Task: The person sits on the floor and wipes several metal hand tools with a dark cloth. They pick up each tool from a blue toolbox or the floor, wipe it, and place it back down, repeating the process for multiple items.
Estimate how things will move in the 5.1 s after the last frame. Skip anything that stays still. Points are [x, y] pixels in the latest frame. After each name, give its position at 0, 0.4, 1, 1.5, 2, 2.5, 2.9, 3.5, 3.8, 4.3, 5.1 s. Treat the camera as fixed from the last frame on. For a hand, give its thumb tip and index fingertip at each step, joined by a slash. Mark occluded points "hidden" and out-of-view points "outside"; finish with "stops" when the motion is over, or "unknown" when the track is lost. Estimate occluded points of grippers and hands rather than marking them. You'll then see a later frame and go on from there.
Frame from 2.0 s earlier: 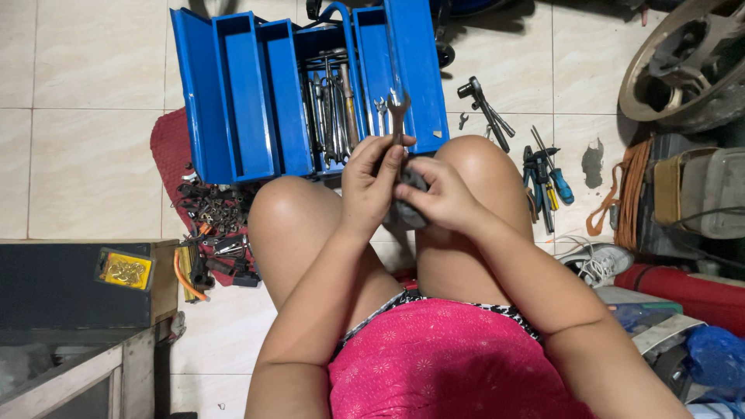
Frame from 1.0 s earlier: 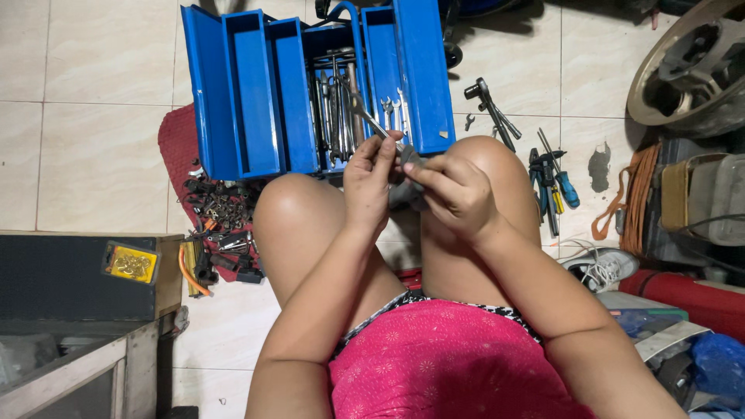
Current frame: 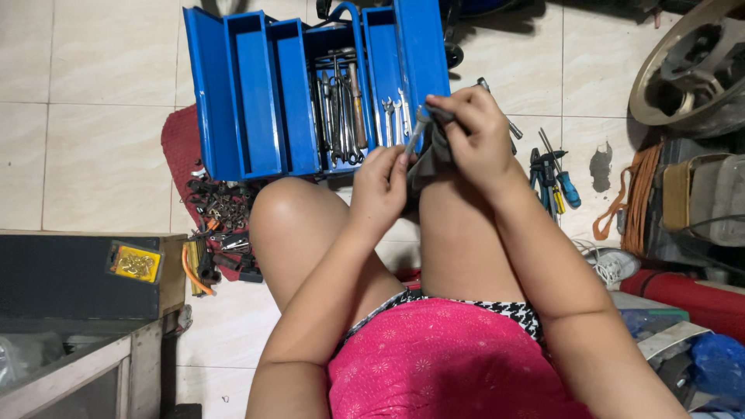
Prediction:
dark gray cloth: [431, 151] [458, 114] [482, 123] [514, 173] [502, 149] [502, 149] [502, 149] [502, 149] [502, 149] [531, 168] [506, 113]
small silver open-end wrench: [413, 139] [386, 105] [386, 120] [400, 124] stops
long box-end wrench: hidden hidden hidden hidden [491, 161] [491, 161] [491, 161] [495, 157] [497, 158] [514, 140] [389, 95]
metal socket extension bar: hidden hidden hidden [452, 119] [452, 119] [452, 121] [484, 130] stops
left hand: [403, 155]/[408, 151] [380, 117]/[380, 112] [386, 132]/[390, 122] [444, 99]/[441, 100] [462, 113]/[467, 103] [455, 103]/[458, 96] [460, 106]/[463, 101] [474, 113]/[477, 109] [476, 120]/[478, 117] [500, 128]/[502, 124] [407, 99]/[418, 101]
right hand: [447, 118]/[433, 95] [481, 69]/[482, 65] [479, 120]/[474, 122] [503, 159]/[500, 166] [469, 179]/[476, 161] [436, 160]/[431, 145] [466, 152]/[466, 141] [492, 170]/[505, 168] [492, 169]/[501, 169] [517, 159]/[520, 156] [492, 110]/[499, 86]

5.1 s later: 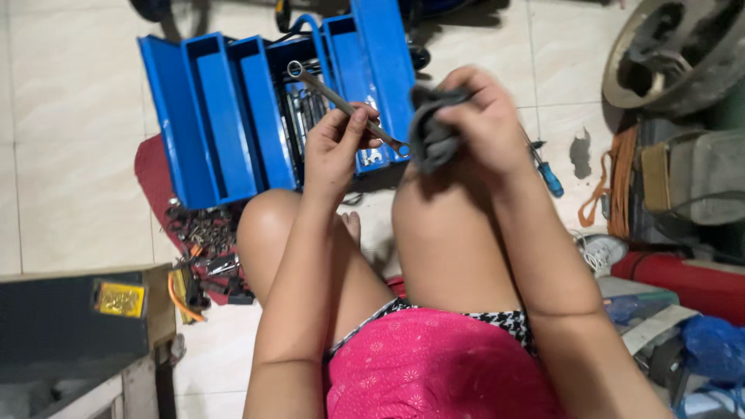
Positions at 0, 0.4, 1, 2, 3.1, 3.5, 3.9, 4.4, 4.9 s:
dark gray cloth: [432, 128] [356, 195] [364, 180] [368, 158] [361, 172] [382, 146] [372, 158] [378, 178] [389, 145]
long box-end wrench: [347, 108] [321, 118] [328, 129] [371, 114] [382, 128] [382, 147] [372, 150] [359, 165] [387, 145]
left hand: [361, 113]/[373, 112] [329, 125]/[343, 124] [334, 133]/[344, 131] [359, 159]/[364, 168] [364, 172]/[367, 172] [363, 181]/[361, 190] [350, 186]/[347, 191] [324, 182]/[321, 189] [366, 172]/[366, 184]
right hand: [442, 115]/[445, 92] [365, 170]/[365, 152] [382, 151]/[383, 135] [409, 135]/[405, 123] [379, 162]/[384, 147] [408, 120]/[413, 111] [410, 115]/[412, 102] [408, 149]/[398, 127] [438, 108]/[432, 90]

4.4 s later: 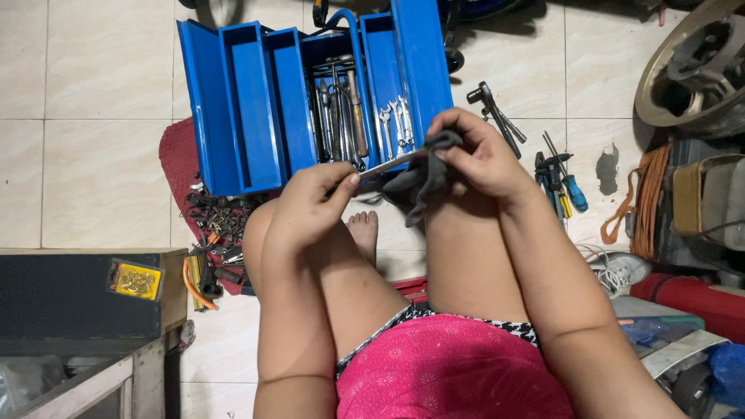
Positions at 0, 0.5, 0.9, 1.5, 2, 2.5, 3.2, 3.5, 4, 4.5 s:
dark gray cloth: [426, 177] [439, 144] [429, 131] [430, 146] [426, 138] [438, 145] [431, 141] [419, 139] [439, 134] [413, 156]
long box-end wrench: [390, 164] [419, 147] [415, 149] [411, 151] [419, 145] [426, 149] [441, 129] [439, 118] [443, 135] [436, 117]
left hand: [359, 178]/[353, 185] [399, 172]/[397, 184] [392, 172]/[393, 191] [382, 163]/[392, 177] [397, 164]/[405, 183] [400, 173]/[399, 181] [409, 176]/[414, 188] [410, 175]/[410, 185] [413, 182]/[406, 193] [408, 174]/[404, 184]
right hand: [443, 151]/[435, 129] [477, 113]/[473, 94] [462, 125]/[474, 101] [456, 116]/[462, 102] [447, 132]/[456, 105] [462, 115]/[480, 100] [454, 114]/[445, 107] [432, 133]/[419, 129] [476, 91]/[462, 88] [420, 143]/[410, 139]

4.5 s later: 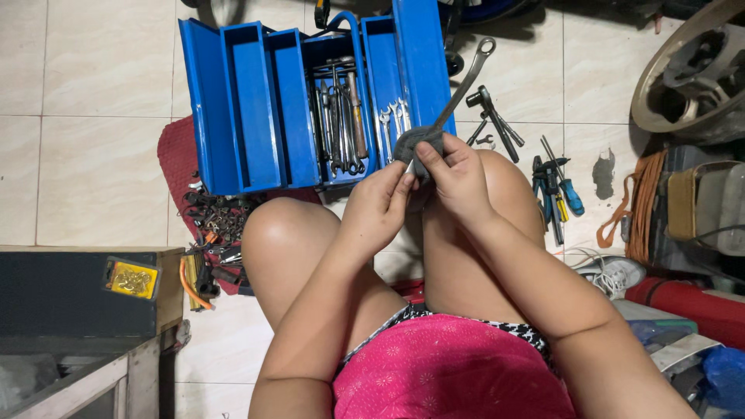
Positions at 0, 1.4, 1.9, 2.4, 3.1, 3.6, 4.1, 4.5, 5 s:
dark gray cloth: [417, 157] [401, 200] [403, 195] [410, 195] [421, 175] [405, 216] [410, 194] [389, 205] [408, 198]
long box-end wrench: [441, 119] [376, 134] [348, 135] [357, 143] [378, 149] [365, 129] [382, 134] [381, 132] [394, 135]
left hand: [412, 175]/[407, 185] [394, 151]/[400, 146] [355, 135]/[367, 130] [364, 140]/[373, 133] [385, 151]/[389, 142] [370, 138]/[386, 127] [370, 134]/[406, 122] [372, 135]/[410, 122] [397, 166]/[404, 163]
right hand: [424, 145]/[414, 141] [396, 174]/[398, 171] [404, 173]/[404, 162] [412, 170]/[416, 161] [445, 133]/[434, 132] [408, 199]/[407, 191] [409, 185]/[414, 168] [400, 209]/[382, 192] [417, 176]/[405, 154]

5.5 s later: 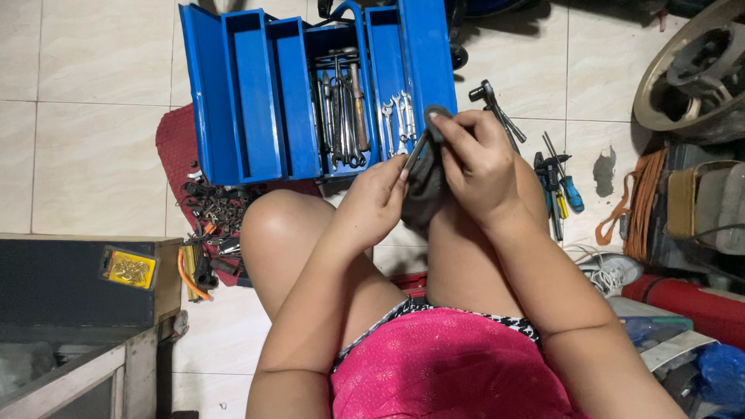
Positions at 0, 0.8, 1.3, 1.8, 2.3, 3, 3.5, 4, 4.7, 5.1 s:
dark gray cloth: [426, 172] [413, 179] [431, 167] [427, 173] [428, 167] [419, 156] [423, 159] [428, 153] [429, 149] [418, 173]
long box-end wrench: [414, 154] [414, 148] [416, 158] [411, 149] [413, 149] [436, 154] [447, 133] [425, 119] [430, 125] [433, 124]
left hand: [406, 175]/[406, 172] [403, 175]/[404, 176] [400, 181]/[404, 175] [391, 179]/[398, 171] [395, 181]/[401, 167] [416, 177]/[418, 189] [413, 171]/[410, 180] [400, 164]/[405, 182] stops
right hand: [447, 143]/[437, 115] [424, 171]/[413, 145] [464, 130]/[462, 108] [459, 144]/[453, 122] [458, 138]/[450, 126] [456, 137]/[445, 130] [437, 146]/[424, 140] [435, 148]/[440, 132] [461, 139]/[443, 107] [457, 152]/[435, 125]

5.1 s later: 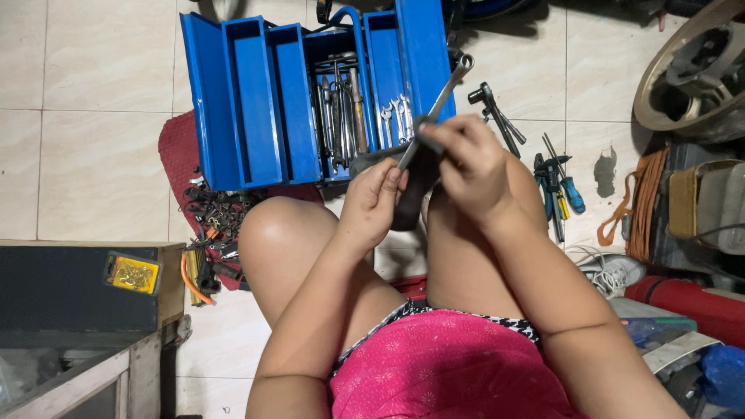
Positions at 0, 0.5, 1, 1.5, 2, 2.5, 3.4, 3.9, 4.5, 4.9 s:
dark gray cloth: [412, 175] [408, 165] [423, 141] [410, 157] [402, 160] [411, 125] [394, 176] [434, 144] [456, 154] [488, 180]
long box-end wrench: [426, 126] [418, 124] [419, 123] [419, 122] [402, 105] [426, 133] [366, 90] [380, 103] [381, 123] hidden
left hand: [399, 169]/[401, 184] [395, 166]/[397, 181] [398, 165]/[403, 182] [400, 163]/[400, 184] [390, 160]/[393, 165] [413, 171]/[411, 180] [379, 131]/[388, 127] [390, 121]/[393, 124] [383, 146]/[384, 134] [437, 107]/[434, 106]
right hand: [451, 153]/[428, 127] [431, 171]/[407, 149] [450, 110]/[453, 92] [436, 129]/[434, 117] [414, 150]/[402, 135] [450, 87]/[452, 81] [395, 154]/[401, 145] [464, 106]/[468, 99] [493, 131]/[497, 132] [521, 159]/[529, 160]

